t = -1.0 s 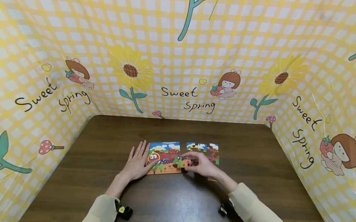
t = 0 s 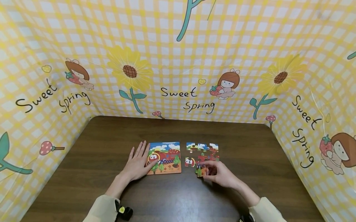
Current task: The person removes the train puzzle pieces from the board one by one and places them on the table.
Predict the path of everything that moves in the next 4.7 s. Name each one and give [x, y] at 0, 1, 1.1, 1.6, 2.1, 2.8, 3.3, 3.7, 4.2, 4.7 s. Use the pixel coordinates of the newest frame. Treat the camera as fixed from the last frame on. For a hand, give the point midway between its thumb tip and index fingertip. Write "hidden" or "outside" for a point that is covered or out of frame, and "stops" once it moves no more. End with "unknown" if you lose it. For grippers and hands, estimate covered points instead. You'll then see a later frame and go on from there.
right hand: [194, 170] [196, 168] [196, 168] [195, 161] [186, 155] [162, 159] [155, 162] [152, 168] stops

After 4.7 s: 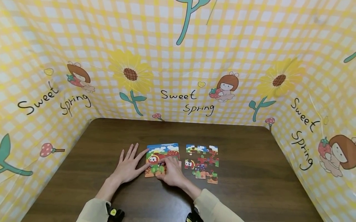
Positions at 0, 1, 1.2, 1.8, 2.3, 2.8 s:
puzzle corner piece with green cactus: [152, 171] [152, 171] [152, 171] [170, 170] [184, 177] [189, 183]
right hand: [152, 169] [149, 166] [150, 165] [166, 167] [181, 175] [184, 180]

